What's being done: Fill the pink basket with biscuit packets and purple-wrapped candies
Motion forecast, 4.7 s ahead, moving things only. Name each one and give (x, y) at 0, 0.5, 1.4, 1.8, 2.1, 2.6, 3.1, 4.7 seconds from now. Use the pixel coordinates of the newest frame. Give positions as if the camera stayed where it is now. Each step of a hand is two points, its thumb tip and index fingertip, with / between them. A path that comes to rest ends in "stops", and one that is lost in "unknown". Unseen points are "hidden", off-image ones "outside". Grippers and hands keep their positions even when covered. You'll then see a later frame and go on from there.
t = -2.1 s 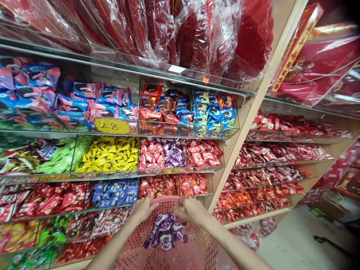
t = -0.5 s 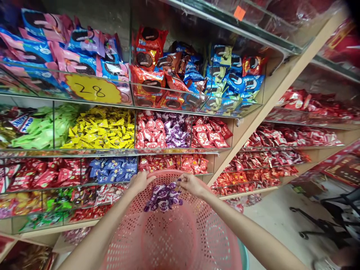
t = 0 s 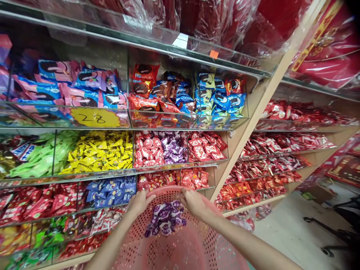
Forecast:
pink plastic basket: (174, 244) (178, 239) (176, 247) (175, 258) (175, 258) (175, 258) (174, 257) (176, 231)
purple-wrapped candy: hidden hidden (172, 140) (177, 181) (174, 193) (168, 195) (168, 200) hidden
right hand: (182, 196)/(182, 195) (166, 137)/(172, 137) (167, 139)/(177, 137) (174, 183)/(178, 173) (171, 197)/(173, 191) (168, 200)/(170, 194) (168, 204)/(170, 200) (165, 132)/(163, 133)

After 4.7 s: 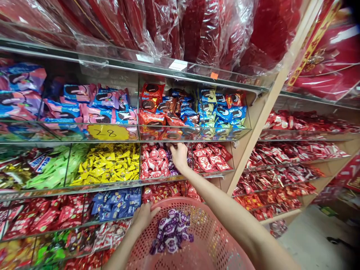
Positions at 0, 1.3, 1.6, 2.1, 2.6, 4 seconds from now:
pink plastic basket: (183, 250) outside outside outside (183, 262) (186, 263)

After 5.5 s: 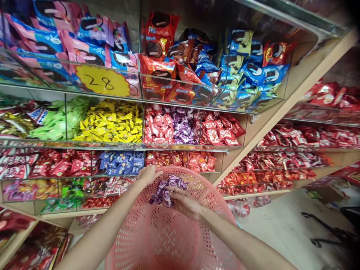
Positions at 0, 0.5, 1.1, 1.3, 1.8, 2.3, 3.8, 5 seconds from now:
pink plastic basket: (173, 227) (174, 227) (174, 217) (177, 213) (179, 207) (179, 206) (173, 218) (178, 203)
purple-wrapped candy: (167, 195) (150, 203) hidden hidden hidden hidden hidden hidden
right hand: (171, 194)/(168, 189) (149, 209)/(148, 201) (153, 195)/(155, 195) (155, 185)/(157, 185) (186, 127)/(176, 117) (185, 124)/(175, 114) (152, 197)/(154, 186) (160, 183)/(157, 185)

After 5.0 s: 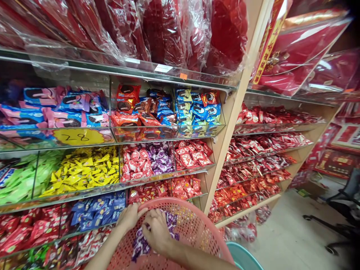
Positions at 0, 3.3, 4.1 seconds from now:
pink plastic basket: (170, 248) outside (167, 255)
left hand: (146, 209)/(140, 211) (149, 200)/(144, 213) (148, 202)/(143, 215)
right hand: (145, 227)/(143, 230) (151, 222)/(152, 217) (155, 176)/(160, 182)

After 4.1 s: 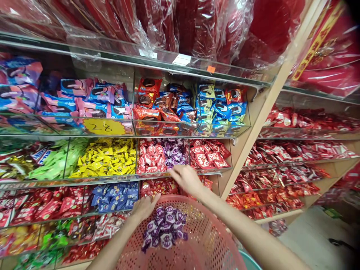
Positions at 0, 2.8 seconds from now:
pink plastic basket: (175, 248) (181, 225)
right hand: (170, 170)/(174, 177) (177, 145)/(175, 146)

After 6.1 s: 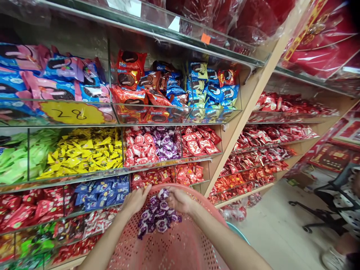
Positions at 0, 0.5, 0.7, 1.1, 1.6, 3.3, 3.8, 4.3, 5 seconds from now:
pink plastic basket: hidden (170, 243) (171, 242) (171, 240) (172, 247) (172, 235) (174, 230) stops
right hand: (165, 191)/(165, 191) (165, 190)/(168, 190) (165, 190)/(168, 191) (162, 196)/(166, 191) (162, 199)/(162, 192) (147, 249)/(150, 229) (158, 136)/(161, 136) (154, 133)/(159, 132) (160, 136)/(164, 133)

